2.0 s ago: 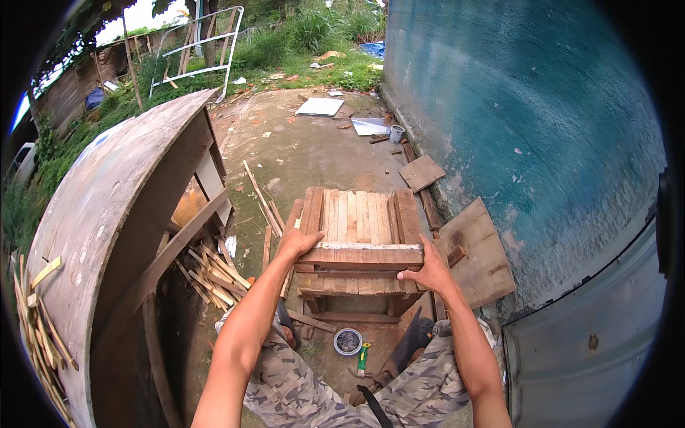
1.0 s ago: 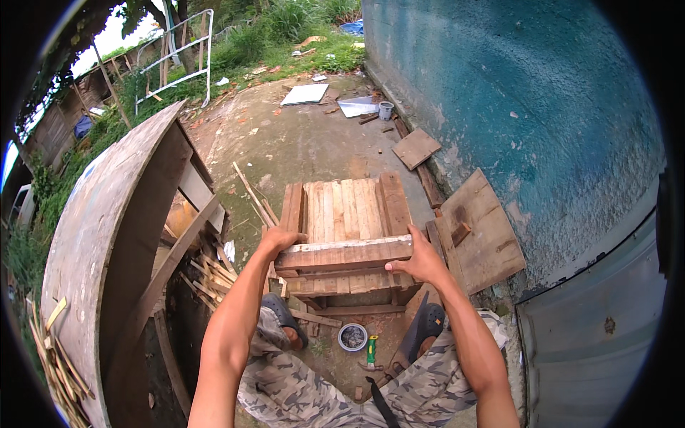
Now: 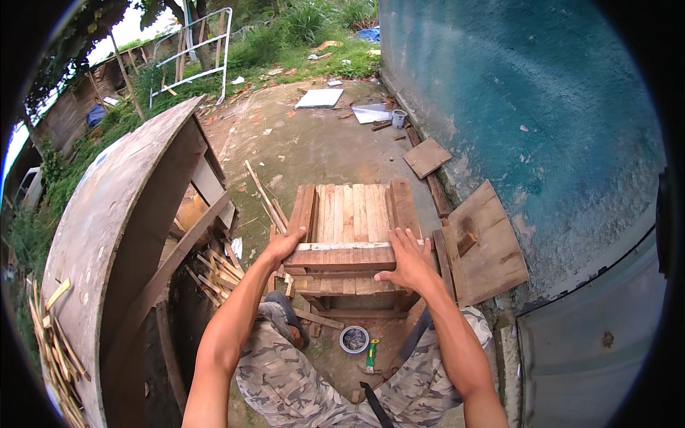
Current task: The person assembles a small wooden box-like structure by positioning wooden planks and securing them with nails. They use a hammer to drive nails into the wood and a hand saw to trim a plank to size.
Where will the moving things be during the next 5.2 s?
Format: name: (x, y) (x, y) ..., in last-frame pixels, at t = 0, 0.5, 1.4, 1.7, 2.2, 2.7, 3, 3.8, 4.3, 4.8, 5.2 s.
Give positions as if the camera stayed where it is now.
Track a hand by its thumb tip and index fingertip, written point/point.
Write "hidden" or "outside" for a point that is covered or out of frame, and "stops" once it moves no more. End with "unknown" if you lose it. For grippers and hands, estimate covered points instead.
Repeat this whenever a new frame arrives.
U-shaped wooden leg frame: (345, 257) (348, 254) (438, 258) (398, 290) (379, 313) (371, 325) (365, 325) (364, 330) (362, 326) (367, 328) (373, 340)
left hand: (305, 228)/(297, 241) (289, 236)/(291, 248) (284, 253)/(269, 230) (324, 288)/(278, 233) (346, 321)/(318, 283) (342, 333)/(316, 313) (338, 335)/(311, 317) (311, 343)/(317, 315) (298, 337)/(311, 317) (284, 336)/(302, 318) (276, 339)/(301, 320)
right hand: (379, 278)/(396, 232) (373, 274)/(370, 237) (439, 316)/(452, 283) (420, 330)/(425, 303) (416, 335)/(421, 314) (413, 341)/(411, 317) (407, 340)/(406, 318) (404, 347)/(405, 325) (400, 342)/(407, 322) (426, 327)/(431, 325) (454, 304)/(434, 319)

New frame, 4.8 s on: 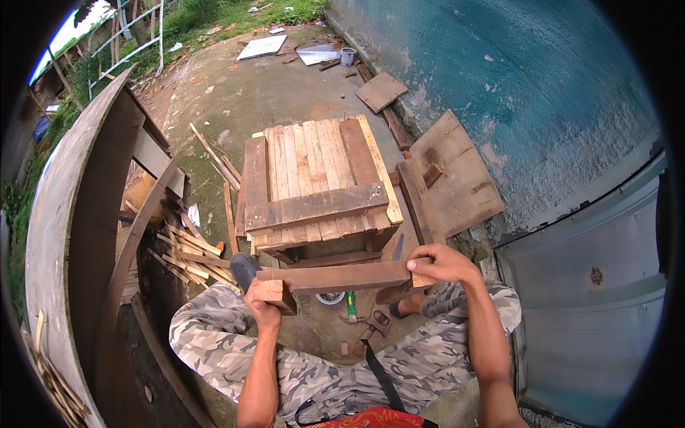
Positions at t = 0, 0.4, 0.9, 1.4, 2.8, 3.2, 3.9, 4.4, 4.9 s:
U-shaped wooden leg frame: (340, 278) (350, 289) (328, 288) (328, 285) (395, 283) (388, 299) (391, 291) (420, 273) (424, 266)
left hand: (253, 304)/(270, 277) (246, 309)/(269, 280) (210, 310)/(225, 277) (221, 297)/(242, 273) (288, 345)/(315, 291) (310, 360)/(323, 306) (317, 316)/(324, 266) (289, 269)/(301, 272) (276, 254)/(294, 273)
right hand: (406, 269)/(410, 265) (433, 240)/(412, 259) (398, 329)/(396, 263) (391, 319)/(400, 264) (495, 251)/(473, 250) (446, 280)/(444, 265) (404, 314)/(412, 287) (423, 300)/(427, 276) (428, 291)/(425, 268)

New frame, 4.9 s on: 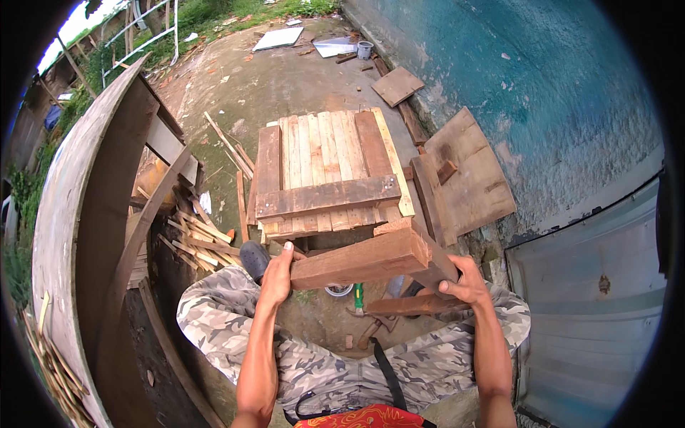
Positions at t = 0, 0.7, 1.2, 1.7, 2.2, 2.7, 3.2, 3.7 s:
U-shaped wooden leg frame: (433, 262) (426, 262) (504, 246) (512, 231) (480, 210) (466, 198) (368, 176) (346, 177)
U-shaped wooden leg frame: (327, 196) (327, 196) (327, 196) (338, 191) (328, 159) (250, 190) (283, 189) (292, 191)
left hand: (285, 242)/(303, 263) (292, 244)/(303, 263) (322, 225)/(302, 203) (341, 214)/(318, 182) (337, 194)/(309, 169) (266, 196)/(263, 182) (314, 205)/(296, 187) (324, 209)/(302, 184)
right hand: (436, 287)/(435, 264) (427, 282)/(425, 256) (507, 262)/(504, 246) (507, 234)/(504, 237) (469, 228)/(484, 227) (438, 203)/(454, 186) (340, 193)/(356, 176) (320, 204)/(343, 174)

